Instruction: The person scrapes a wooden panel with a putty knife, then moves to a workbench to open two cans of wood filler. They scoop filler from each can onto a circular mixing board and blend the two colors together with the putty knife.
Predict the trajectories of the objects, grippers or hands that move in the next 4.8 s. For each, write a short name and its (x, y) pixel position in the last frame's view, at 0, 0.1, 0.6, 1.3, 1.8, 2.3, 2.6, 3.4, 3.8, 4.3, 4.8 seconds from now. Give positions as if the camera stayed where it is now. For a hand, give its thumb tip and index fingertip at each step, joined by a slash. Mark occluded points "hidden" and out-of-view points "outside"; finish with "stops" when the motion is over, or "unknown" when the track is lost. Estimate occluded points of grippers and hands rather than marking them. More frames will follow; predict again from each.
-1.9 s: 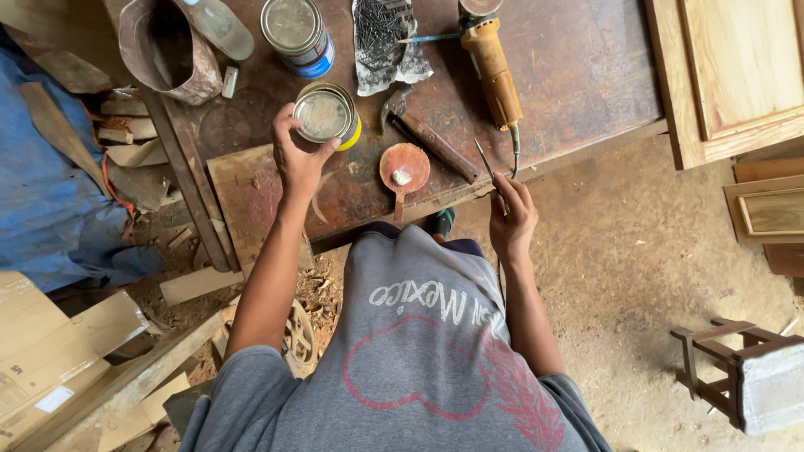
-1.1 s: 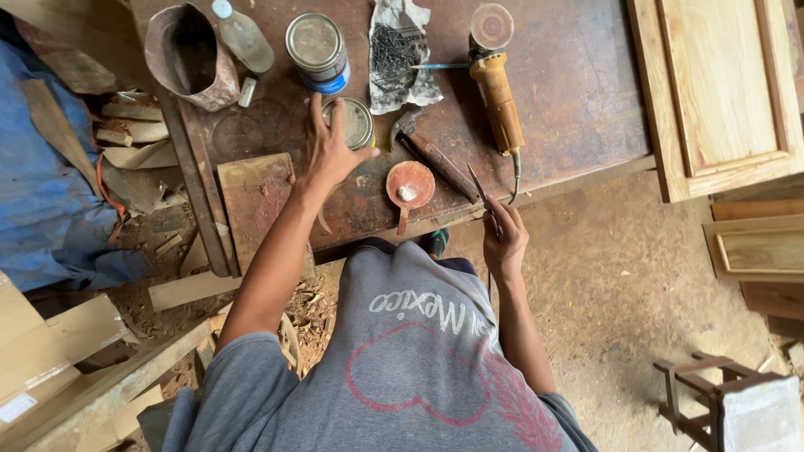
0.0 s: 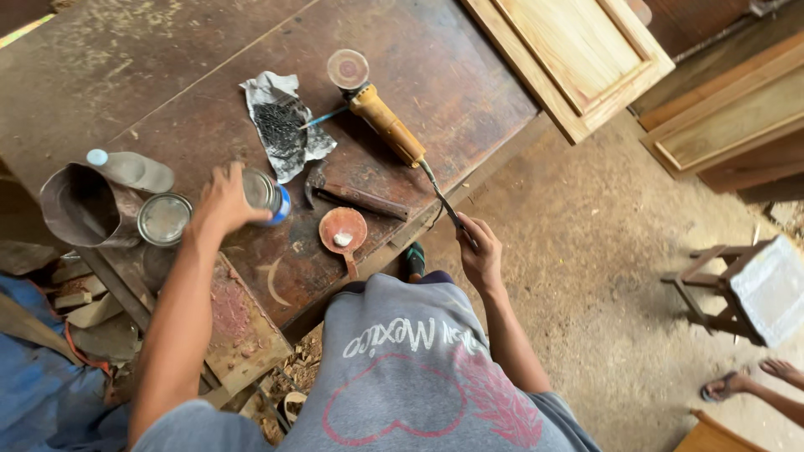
putty knife: (456, 222) (452, 216) (427, 206) (370, 216) (326, 243) (330, 245) (329, 246) (334, 239) (324, 241) (331, 240) (341, 238)
blue-label can: (265, 198) (278, 220) (276, 230) (277, 226) (303, 244) (303, 245) (304, 246) (295, 241) stops
round metal can lid: (255, 192) (267, 215) (177, 202) (170, 221) stops
left hand: (270, 219)/(238, 165) (281, 244)/(253, 188) (216, 215)/(153, 183) (311, 244)/(258, 223) (326, 264)/(289, 235) (325, 265)/(288, 239) (324, 264)/(290, 238) (320, 251)/(260, 236) (326, 250)/(263, 237) stops
right hand: (459, 231)/(459, 214) (456, 229)/(455, 212) (436, 221)/(430, 203) (404, 230)/(392, 216) (339, 252)/(326, 238) (341, 251)/(331, 245) (339, 254)/(328, 245) (349, 247)/(344, 233) (342, 248)/(338, 240) (346, 251)/(342, 233) (352, 251)/(348, 232)

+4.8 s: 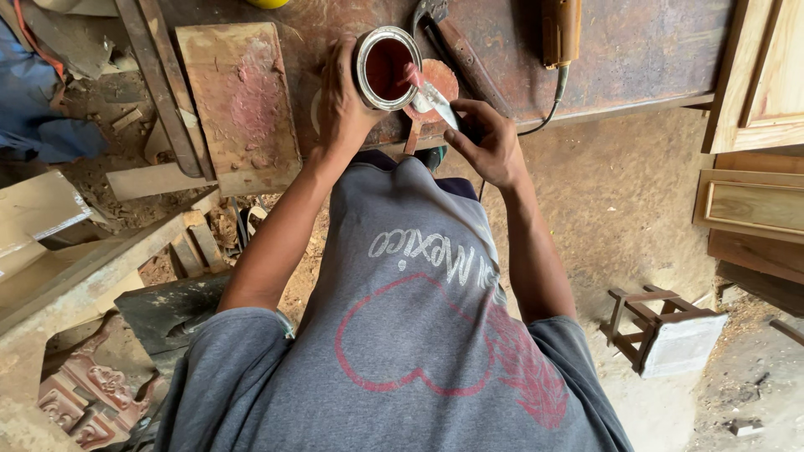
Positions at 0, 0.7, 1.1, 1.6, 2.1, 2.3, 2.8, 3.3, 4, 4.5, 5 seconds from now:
putty knife: (443, 107) (458, 110) (452, 112) (455, 117) (455, 119) (453, 115) (515, 119) (558, 129) (560, 123) (611, 172) (543, 159)
blue-label can: (386, 69) (387, 66) (378, 62) (360, 60) (360, 60) (360, 60) (360, 60) (360, 60) (370, 50) outside outside
round metal can lid: outside outside outside outside outside outside outside outside (361, 41) outside outside
left hand: (402, 100)/(347, 43) (402, 97)/(345, 42) (399, 94)/(334, 44) (394, 135)/(378, 139) (413, 139)/(393, 138) (413, 139)/(393, 136) (369, 84)/(358, 89) outside (371, 80)/outside (415, 73)/(403, 58) (402, 142)/(394, 131)
right hand: (448, 131)/(453, 105) (468, 127)/(464, 115) (464, 128)/(462, 115) (471, 140)/(458, 121) (473, 149)/(456, 124) (470, 146)/(461, 116) (512, 143)/(515, 123) (549, 155)/(561, 138) (544, 155)/(556, 136) (602, 192)/(617, 179) (549, 177)/(553, 164)

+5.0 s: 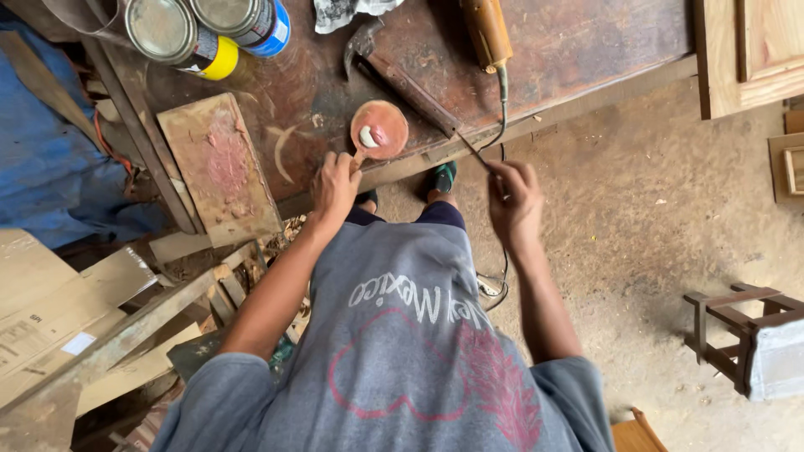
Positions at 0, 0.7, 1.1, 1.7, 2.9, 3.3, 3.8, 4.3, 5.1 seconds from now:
putty knife: (480, 159) (394, 160) (396, 150) (380, 162) (376, 152) (378, 129) (382, 131) (375, 144) (380, 148)
right hand: (491, 176)/(490, 163) (401, 171)/(403, 165) (401, 165)/(402, 159) (384, 174)/(386, 169) (391, 150)/(390, 151) (389, 147)/(379, 145) (394, 140)/(390, 138) (391, 147)/(391, 151) (394, 144)/(394, 149)

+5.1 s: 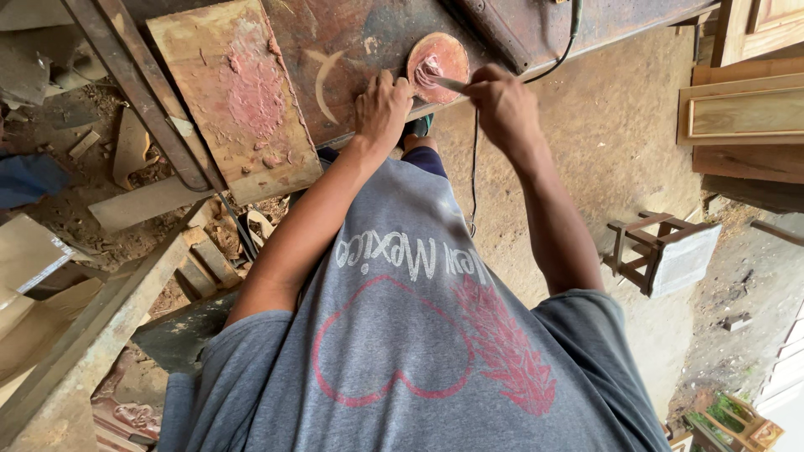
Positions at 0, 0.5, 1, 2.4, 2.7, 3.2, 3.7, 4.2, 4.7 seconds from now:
putty knife: (452, 85) (451, 89) (458, 87) (460, 99) (463, 92) (443, 106) (452, 104) (459, 72) (463, 84)
right hand: (474, 82)/(466, 87) (472, 92)/(457, 91) (473, 85)/(459, 83) (473, 113)/(469, 100) (472, 112)/(470, 99) (454, 123)/(454, 108) (463, 111)/(461, 97) (466, 87)/(460, 75) (470, 101)/(461, 92)

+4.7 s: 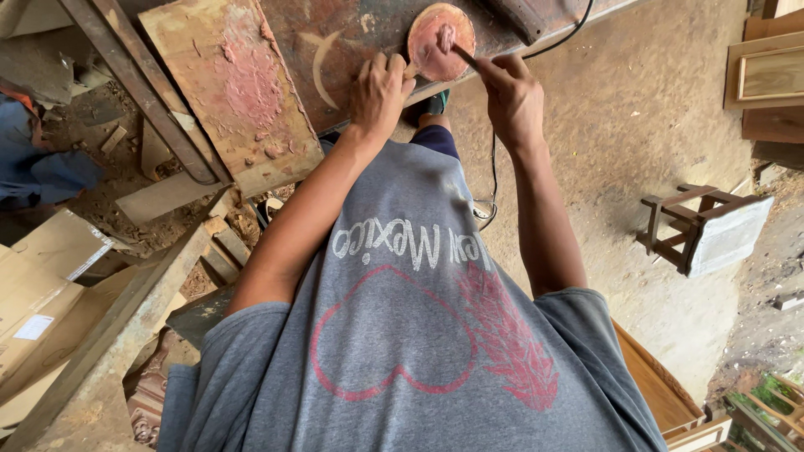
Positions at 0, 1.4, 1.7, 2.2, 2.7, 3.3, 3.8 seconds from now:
putty knife: (467, 56) (460, 56) (465, 35) (454, 51) (448, 57) (454, 71) (457, 70)
left hand: (411, 81)/(397, 69) (411, 79)/(400, 70) (413, 80)/(405, 69) (418, 82)/(421, 70) (409, 79)/(396, 71) (412, 81)/(404, 73) (412, 73)/(404, 69)
right hand: (476, 74)/(466, 65) (480, 57)/(472, 59) (481, 59)/(473, 60) (465, 67)/(466, 62) (458, 74)/(452, 73) (473, 81)/(462, 76) (476, 80)/(460, 73)

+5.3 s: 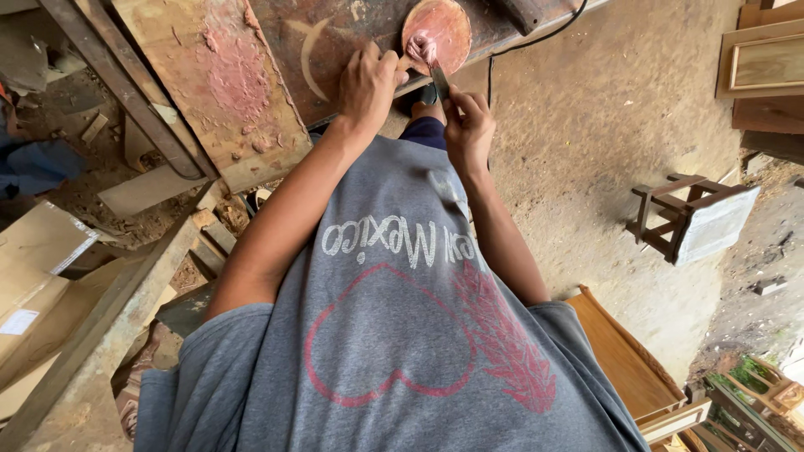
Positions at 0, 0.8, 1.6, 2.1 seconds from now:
putty knife: (441, 83) (419, 83) (443, 56) (444, 86)
round mixing board with handle: (436, 38) (439, 43) (432, 36) (415, 69)
left hand: (405, 71)/(391, 68) (402, 84)/(395, 71) (397, 82)/(388, 74) (384, 19)/(393, 7)
right hand: (455, 93)/(457, 85) (427, 102)/(429, 91) (468, 74)/(453, 66) (467, 111)/(462, 101)

